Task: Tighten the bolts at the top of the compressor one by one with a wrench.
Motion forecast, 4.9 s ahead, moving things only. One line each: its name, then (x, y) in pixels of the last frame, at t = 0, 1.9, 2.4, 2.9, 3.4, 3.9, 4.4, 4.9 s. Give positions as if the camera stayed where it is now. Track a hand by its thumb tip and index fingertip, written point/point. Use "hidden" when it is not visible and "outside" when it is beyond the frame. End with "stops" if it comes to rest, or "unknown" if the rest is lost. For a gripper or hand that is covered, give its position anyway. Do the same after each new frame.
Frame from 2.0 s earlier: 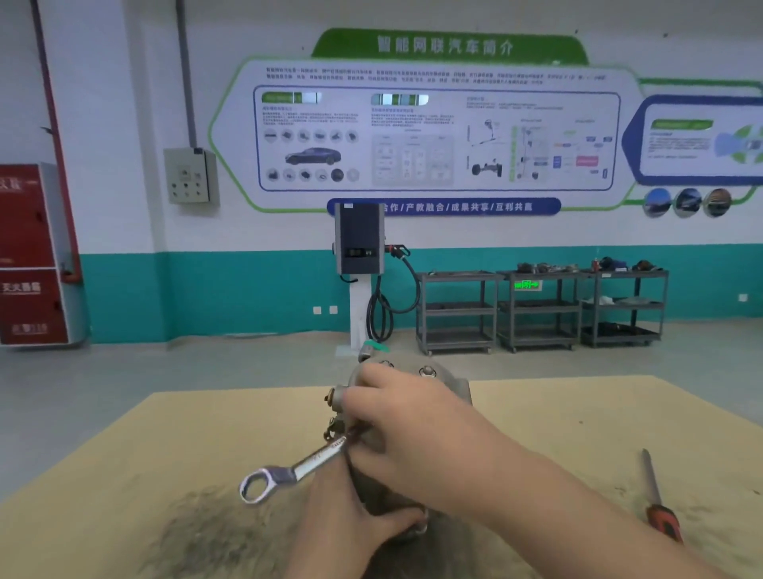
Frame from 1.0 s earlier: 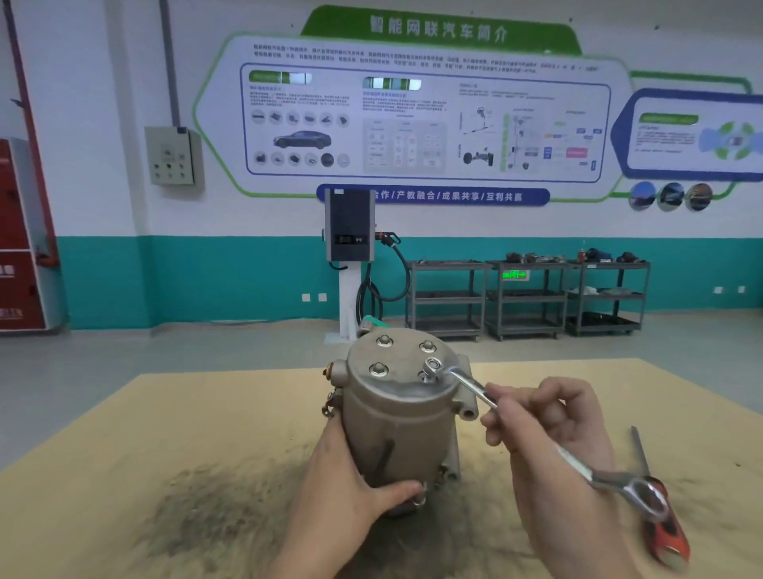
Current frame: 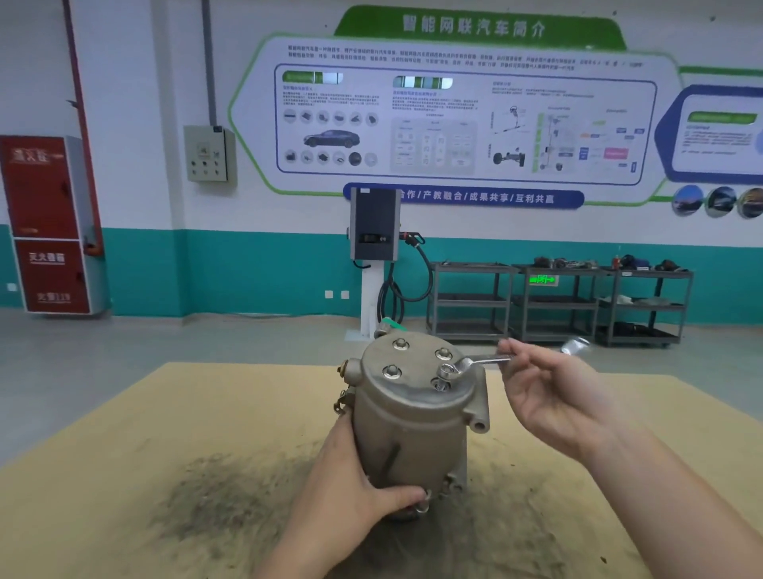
silver double-ended ring wrench: (513, 357) (341, 398) (392, 368) (516, 408) (479, 373) (487, 353) (443, 439) (507, 361)
gray cylindrical metal compressor: (411, 424) (400, 427) (401, 426) (408, 424) (390, 415) (402, 408) (389, 405) (392, 406)
left hand: (435, 505)/(385, 401) (427, 492)/(378, 407) (426, 501)/(380, 421) (421, 488)/(335, 392) (397, 468)/(347, 352) (402, 428)/(369, 327) (425, 412)/(338, 369) (404, 428)/(351, 344)
right hand: (504, 346)/(495, 344) (359, 390)/(347, 382) (410, 343)/(389, 343) (494, 389)/(493, 369) (429, 350)/(474, 391) (448, 354)/(463, 385) (409, 394)/(404, 441) (459, 345)/(485, 386)

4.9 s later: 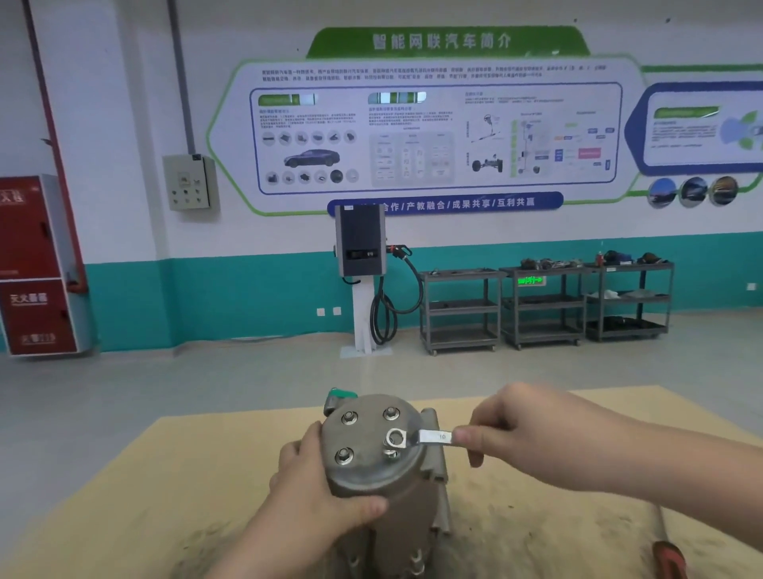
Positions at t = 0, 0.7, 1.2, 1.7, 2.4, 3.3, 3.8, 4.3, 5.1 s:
silver double-ended ring wrench: (489, 441) (506, 421) (379, 530) (476, 469) (510, 447) (505, 417) (456, 557) (422, 470) (506, 446)
gray cylindrical metal compressor: (384, 480) (416, 481) (413, 481) (410, 498) (417, 469) (426, 480) (412, 487) (401, 474) (410, 479)
left hand: (396, 508)/(340, 412) (441, 504)/(365, 384) (385, 456)/(365, 409) (498, 498)/(423, 368) (432, 508)/(374, 389) (450, 506)/(377, 384) (438, 493)/(364, 399) (435, 487)/(381, 396) (427, 511)/(374, 397)
right hand: (442, 428)/(471, 465) (479, 422)/(497, 442) (368, 501)/(351, 530) (449, 445)/(434, 481) (486, 432)/(478, 453) (472, 415)/(518, 434) (420, 491)/(435, 553) (397, 438)/(395, 470) (492, 439)/(490, 467)

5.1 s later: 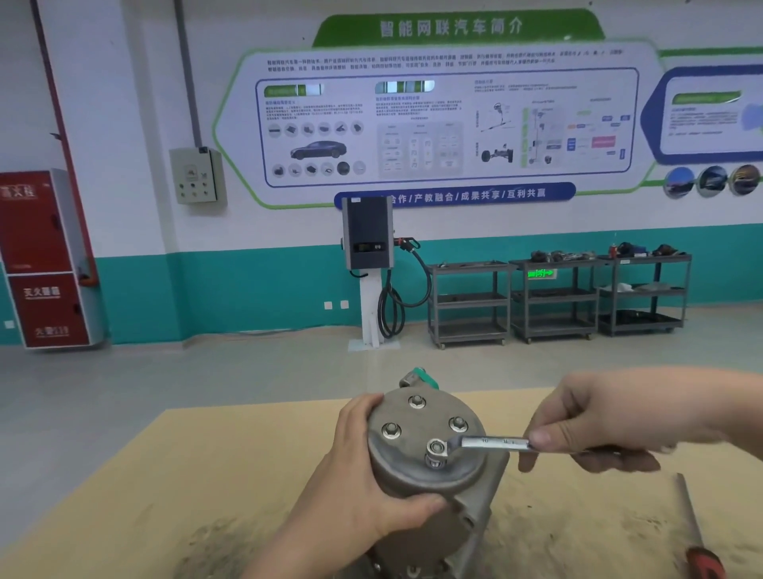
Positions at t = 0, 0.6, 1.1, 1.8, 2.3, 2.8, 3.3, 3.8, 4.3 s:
silver double-ended ring wrench: (534, 445) (361, 507) (467, 503) (531, 457) (392, 540) (516, 435) (521, 430) (553, 526) (442, 467)
gray cylindrical metal compressor: (427, 480) (415, 486) (405, 492) (412, 489) (421, 491) (430, 492) (428, 491) (427, 496) (426, 485)
right hand: (518, 437)/(515, 468) (347, 481)/(320, 481) (435, 500)/(422, 510) (498, 452)/(506, 487) (370, 495)/(343, 540) (487, 409)/(518, 475) (491, 425)/(531, 464) (488, 494)/(546, 543) (410, 422)/(409, 467)

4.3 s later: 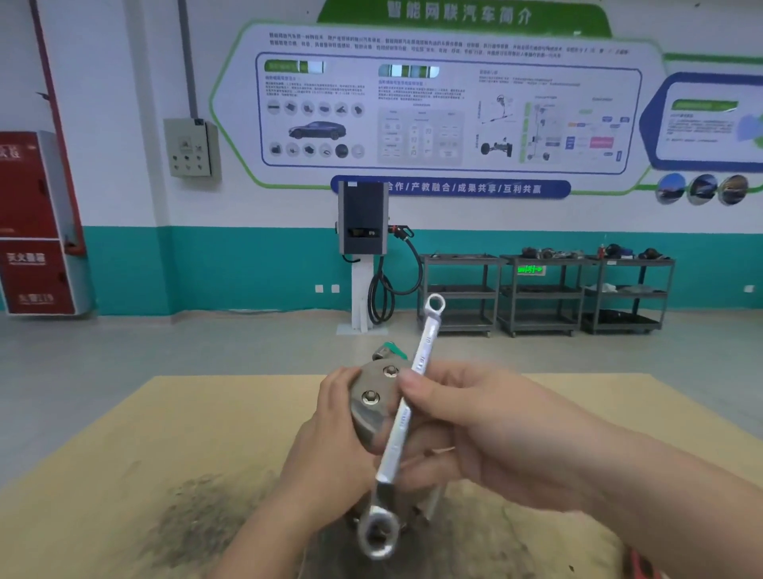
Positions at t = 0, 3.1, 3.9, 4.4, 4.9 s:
silver double-ended ring wrench: (405, 412) (489, 457) (496, 429) (392, 492) (396, 399)
left hand: (409, 434)/(368, 364) (408, 483)/(363, 370) (397, 469)/(360, 366) (421, 452)/(367, 366) (416, 435)/(374, 357)
right hand: (382, 375)/(377, 410) (445, 422)/(435, 452) (464, 423)/(449, 456) (362, 456)/(367, 498) (383, 379)/(364, 415)

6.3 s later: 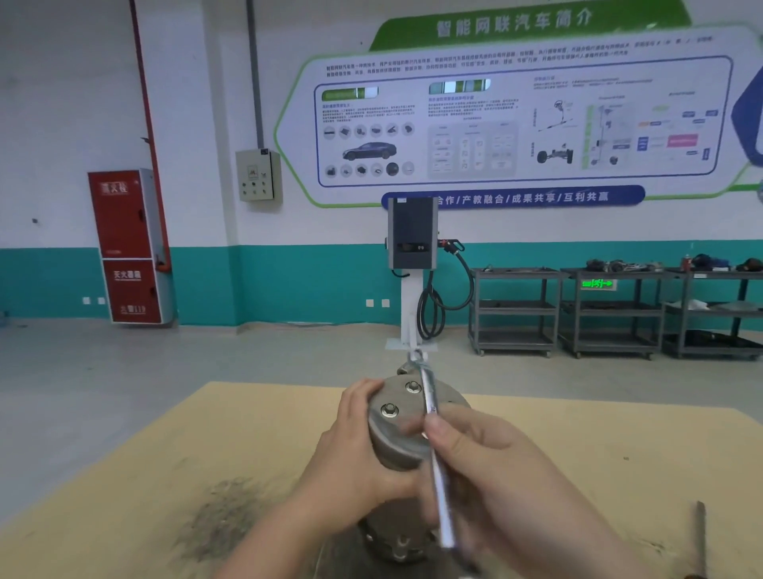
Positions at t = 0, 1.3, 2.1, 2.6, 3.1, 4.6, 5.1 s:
silver double-ended ring wrench: (436, 460) (411, 459) (493, 483) (309, 410) (486, 502) (511, 488) (339, 479)
gray cylindrical metal compressor: (408, 468) (396, 466) (390, 468) (386, 469) (381, 469) (395, 467) (394, 465)
left hand: (426, 478)/(385, 378) (424, 473)/(374, 375) (408, 492)/(360, 385) unknown
right hand: (426, 434)/(397, 450) (388, 428)/(378, 461) (454, 462)/(458, 499) (329, 369)/(311, 367) (446, 458)/(442, 509) (465, 455)/(465, 510) (337, 455)/(314, 464)

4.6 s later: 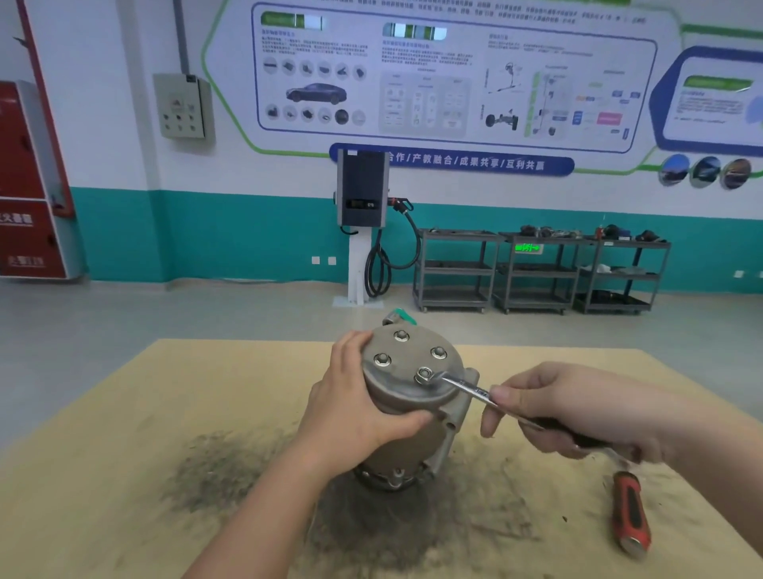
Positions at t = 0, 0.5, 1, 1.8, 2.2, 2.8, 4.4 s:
silver double-ended ring wrench: (522, 414) (373, 418) (491, 404) (355, 425) (405, 398) (514, 389) (422, 367)
right hand: (480, 390)/(481, 436) (371, 395)/(345, 406) (466, 369)/(448, 413) (358, 388)/(330, 384) (398, 368)/(372, 398) (475, 374)/(470, 415) (418, 346)/(386, 366)

